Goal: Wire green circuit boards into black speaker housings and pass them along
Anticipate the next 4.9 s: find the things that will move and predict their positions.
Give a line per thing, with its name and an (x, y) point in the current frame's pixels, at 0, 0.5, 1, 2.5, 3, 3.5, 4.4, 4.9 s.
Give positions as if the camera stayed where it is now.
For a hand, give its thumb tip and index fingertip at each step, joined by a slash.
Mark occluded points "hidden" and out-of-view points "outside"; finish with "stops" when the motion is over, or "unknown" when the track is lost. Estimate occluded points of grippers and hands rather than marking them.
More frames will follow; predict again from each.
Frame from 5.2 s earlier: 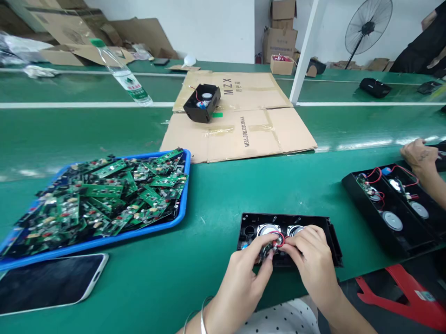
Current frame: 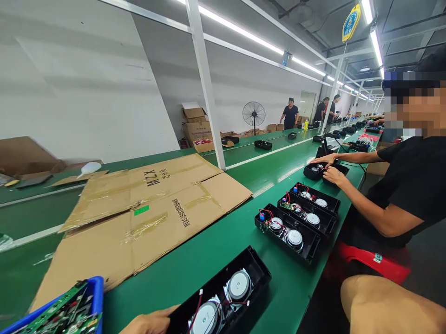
black speaker housing: hidden (216, 285) (213, 309) (209, 307) stops

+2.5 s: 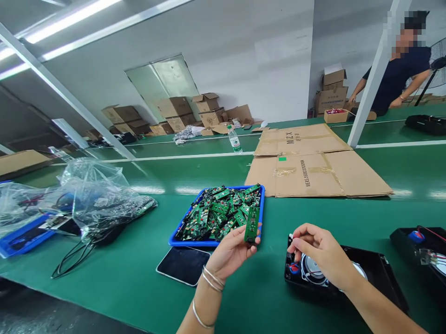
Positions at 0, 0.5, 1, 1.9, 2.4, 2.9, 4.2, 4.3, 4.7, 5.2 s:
green circuit board: (252, 225) (271, 235) (274, 234) (276, 233) (276, 235) (279, 235) (274, 244) (275, 247) (277, 250) (281, 255)
left hand: (251, 231)/(259, 227) (268, 241)/(270, 231) (273, 232)/(273, 229) (272, 232)/(281, 221) (275, 234)/(279, 224) (279, 236)/(284, 232) (272, 247)/(265, 231) (273, 247)/(268, 234) (279, 254)/(277, 239) (283, 261)/(288, 246)
right hand: (291, 237)/(294, 241) (295, 236)/(295, 239) (287, 254)/(283, 254) (289, 255)/(288, 260) (293, 250)/(292, 255) (294, 251)/(291, 257) (296, 240)/(294, 232) (294, 243)/(292, 242) (292, 256)/(289, 261) (293, 254)/(293, 265)

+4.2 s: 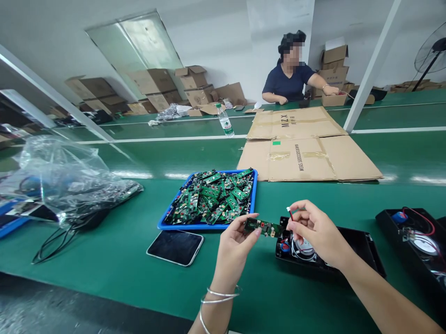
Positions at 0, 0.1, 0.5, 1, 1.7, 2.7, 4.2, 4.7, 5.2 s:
green circuit board: (264, 227) (266, 230) (267, 233) (272, 238) (272, 241) (302, 263) (308, 240) (302, 234) (307, 234)
left hand: (262, 230)/(255, 214) (263, 230)/(258, 218) (269, 237)/(268, 222) (273, 243)/(278, 229) (274, 248)/(282, 232) (303, 262)/(295, 255) (308, 248)/(305, 231) (303, 235)/(297, 226) (308, 238)/(303, 227)
right hand: (287, 223)/(285, 215) (284, 227)/(282, 225) (282, 238)/(279, 243) (284, 237)/(283, 246) (279, 240)/(278, 247) (320, 243)/(318, 249) unknown

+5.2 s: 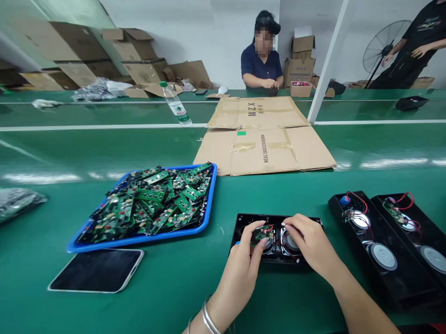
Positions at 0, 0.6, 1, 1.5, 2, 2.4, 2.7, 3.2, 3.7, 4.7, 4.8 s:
green circuit board: (263, 233) (264, 235) (264, 235) (266, 237) (267, 238) (263, 237) (260, 234) (259, 233) (254, 227) (263, 236) (264, 236)
left hand: (262, 238)/(261, 225) (263, 239)/(263, 227) (264, 237)/(260, 218) (264, 240)/(268, 225) (266, 243)/(274, 233) (264, 237)/(264, 227) (262, 237)/(260, 226) (263, 235)/(260, 224) (257, 230)/(253, 222) (261, 239)/(263, 232) (260, 239)/(264, 232)
right hand: (288, 225)/(281, 229) (279, 237)/(277, 245) (280, 239)/(279, 245) (277, 243)/(275, 247) (275, 239)/(272, 233) (286, 240)/(286, 235) (298, 272)/(294, 262) (303, 262)/(299, 265) (280, 248)/(275, 237) (281, 231)/(281, 244) (278, 238)/(280, 252)

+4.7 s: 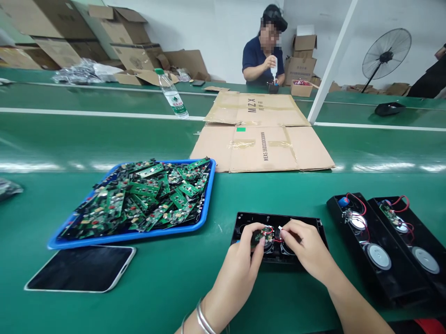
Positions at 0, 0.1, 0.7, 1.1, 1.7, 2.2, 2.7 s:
green circuit board: (264, 235) (265, 235) (267, 236) (270, 239) (267, 242) (270, 245) (264, 241)
left hand: (262, 238)/(264, 231) (262, 238)/(265, 231) (263, 238)/(265, 230) (265, 244)/(274, 234) (265, 248)/(276, 242) (264, 250)/(277, 244) (262, 244)/(264, 235)
right hand: (282, 231)/(281, 243) (279, 237)/(281, 251) (279, 236)/(275, 242) (278, 240)/(279, 247) (275, 242)/(271, 236) (276, 242)/(271, 244) (296, 222)/(290, 212)

